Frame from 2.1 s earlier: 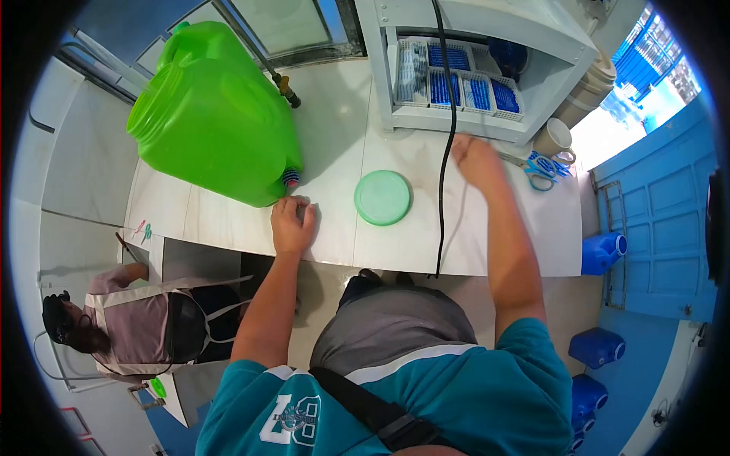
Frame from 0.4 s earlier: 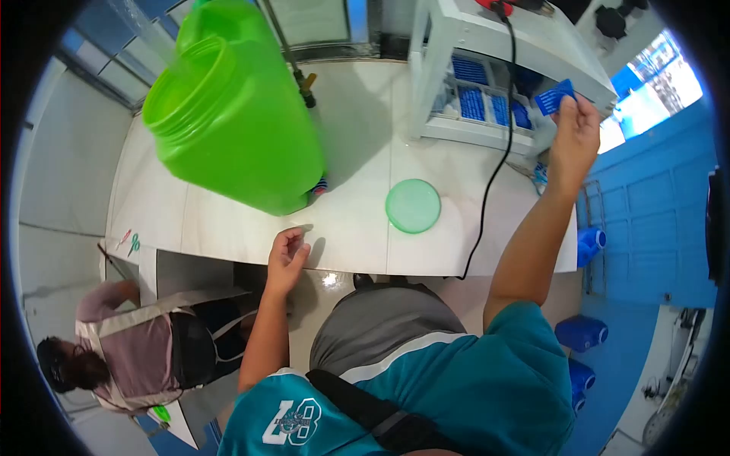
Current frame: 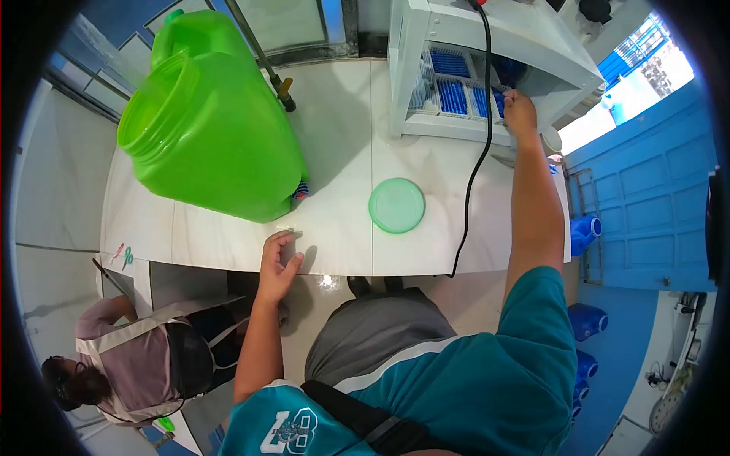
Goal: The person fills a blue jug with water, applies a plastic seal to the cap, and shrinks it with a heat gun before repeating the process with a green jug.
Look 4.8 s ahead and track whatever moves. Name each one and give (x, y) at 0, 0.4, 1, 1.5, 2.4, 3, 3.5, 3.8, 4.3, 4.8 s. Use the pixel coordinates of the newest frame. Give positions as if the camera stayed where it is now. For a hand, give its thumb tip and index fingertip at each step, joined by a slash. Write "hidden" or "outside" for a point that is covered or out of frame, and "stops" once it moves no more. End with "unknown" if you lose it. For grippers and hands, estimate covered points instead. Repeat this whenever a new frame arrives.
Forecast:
green plastic jug: (214, 128) (214, 128) (214, 128) (214, 128) (214, 128) (229, 132) (224, 130) (221, 139) (224, 203) (219, 209)
blue plastic shrink seal: hidden hidden hidden (501, 95) (536, 96) (496, 121) (441, 157) (398, 186) (436, 225) (438, 205)
yellow valve lever: (285, 87) (285, 87) (285, 87) (285, 87) (285, 87) (295, 92) (304, 97) stops
left hand: (300, 258)/(292, 238) (301, 255)/(293, 236) (301, 254)/(294, 236) (302, 254)/(293, 236) (228, 251)/(225, 239) (151, 52)/(152, 38) (182, 53)/(177, 39) (140, 104)/(129, 102) (152, 136)/(131, 159) (190, 279)/(116, 208)
right hand: (505, 95)/(507, 93) (506, 95)/(510, 91) (506, 97)/(508, 93) (498, 94)/(501, 96) (521, 102)/(526, 92) (289, 94)/(278, 85) (320, 113)/(307, 101) (395, 190)/(384, 173) (433, 231)/(425, 228) (437, 216)/(437, 207)

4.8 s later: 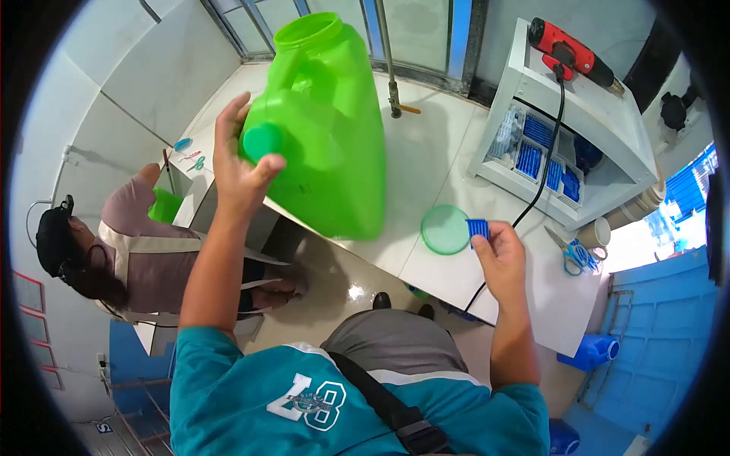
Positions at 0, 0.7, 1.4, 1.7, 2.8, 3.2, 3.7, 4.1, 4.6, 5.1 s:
blue plastic shrink seal: (478, 229) (438, 202) (437, 171) (414, 174) (275, 105) (290, 99) (285, 100) stops
red and black heat gun: (568, 54) (568, 54) (568, 54) (568, 54) (608, 31) (604, 117) (536, 164) (505, 169) (518, 153) (525, 162)
left hand: (282, 156)/(246, 96) (291, 130)/(232, 86) (382, 173)/(372, 156) (403, 173)/(404, 165) (283, 116)/(268, 75) (289, 116)/(281, 77) (280, 116)/(276, 69) (284, 117)/(283, 82) (287, 110)/(283, 76) (279, 121)/(298, 71)
right hand: (473, 237)/(476, 231) (439, 209)/(448, 208) (447, 183)/(449, 184) (421, 189)/(430, 182) (609, 58)/(587, 56) (593, 203)/(580, 121) (533, 258)/(524, 182) (504, 253)/(493, 177) (517, 242)/(503, 171) (526, 240)/(516, 174)

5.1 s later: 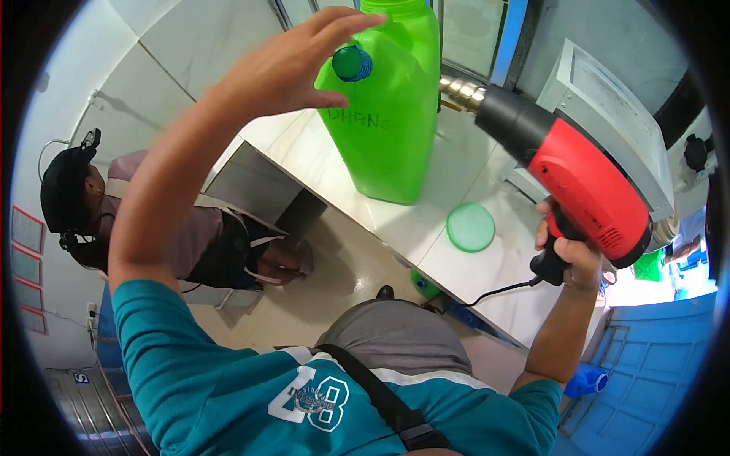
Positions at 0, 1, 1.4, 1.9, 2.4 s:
red and black heat gun: (568, 173) (556, 173) (572, 147) (647, 100) (630, 108)
left hand: (342, 86)/(376, 39) (344, 75)/(346, 41) (357, 81)/(353, 46) (404, 19)/(375, 28) (345, 46)/(361, 32)
right hand: (564, 245)/(560, 183) (549, 242)/(543, 180) (567, 224)/(558, 155) (639, 115)/(644, 109) (635, 106)/(651, 91)

